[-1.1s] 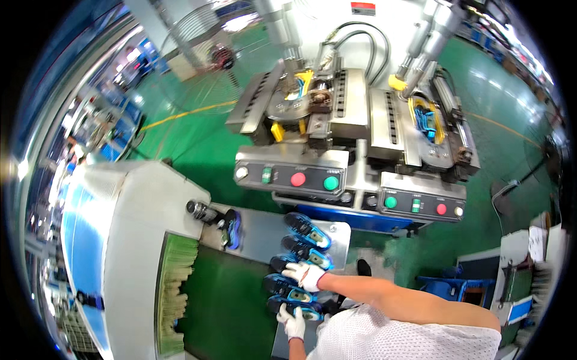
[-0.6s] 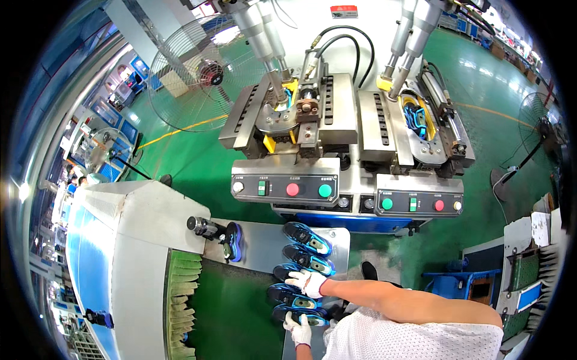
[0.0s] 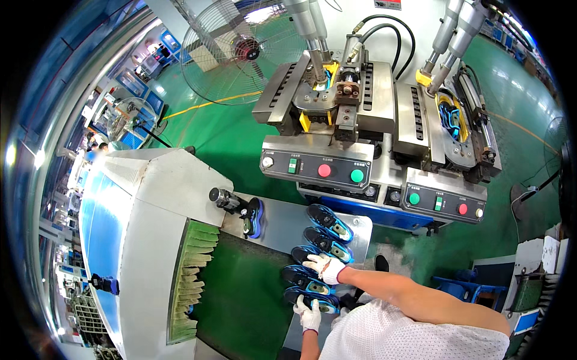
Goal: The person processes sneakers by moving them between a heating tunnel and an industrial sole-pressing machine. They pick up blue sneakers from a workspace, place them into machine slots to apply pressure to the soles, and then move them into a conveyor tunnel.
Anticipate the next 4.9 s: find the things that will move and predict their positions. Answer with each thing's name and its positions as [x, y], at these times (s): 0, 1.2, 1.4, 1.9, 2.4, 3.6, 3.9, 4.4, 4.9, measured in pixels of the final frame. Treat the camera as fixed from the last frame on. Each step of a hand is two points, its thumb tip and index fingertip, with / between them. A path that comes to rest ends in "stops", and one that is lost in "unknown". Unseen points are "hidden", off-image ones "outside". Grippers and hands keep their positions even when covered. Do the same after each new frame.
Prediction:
blue and black sneaker: [191, 309] [191, 309] [191, 309] [191, 309] [191, 309] [191, 309] [191, 309] [201, 298] [252, 314]
left hand: [317, 301]/[299, 296] [319, 301]/[302, 296] [320, 299]/[303, 295] [321, 298]/[305, 294] [321, 297]/[305, 293] [324, 299]/[307, 294] [233, 309]/[226, 309] [196, 310]/[191, 311] [254, 308]/[254, 308]
right hand: [319, 276]/[304, 263] [321, 273]/[306, 263] [323, 272]/[308, 262] [325, 271]/[310, 261] [324, 268]/[309, 262] [335, 268]/[317, 256] [341, 267]/[325, 250] [346, 266]/[329, 249] [326, 273]/[320, 255]

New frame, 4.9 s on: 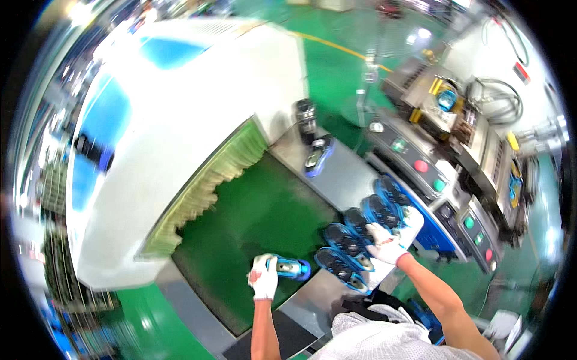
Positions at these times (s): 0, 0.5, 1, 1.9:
blue and black sneaker: [284, 268] [501, 215] [511, 267] [506, 175]
blue and black sneaker: [515, 184] [515, 184] [507, 177] [470, 222]
left hand: [275, 260]/[272, 259] [483, 241]/[487, 233] [509, 184]/[503, 164] [466, 228]/[464, 208]
right hand: [368, 249]/[370, 228] [459, 246]/[464, 230] [479, 294]/[486, 290] [503, 176]/[501, 179]

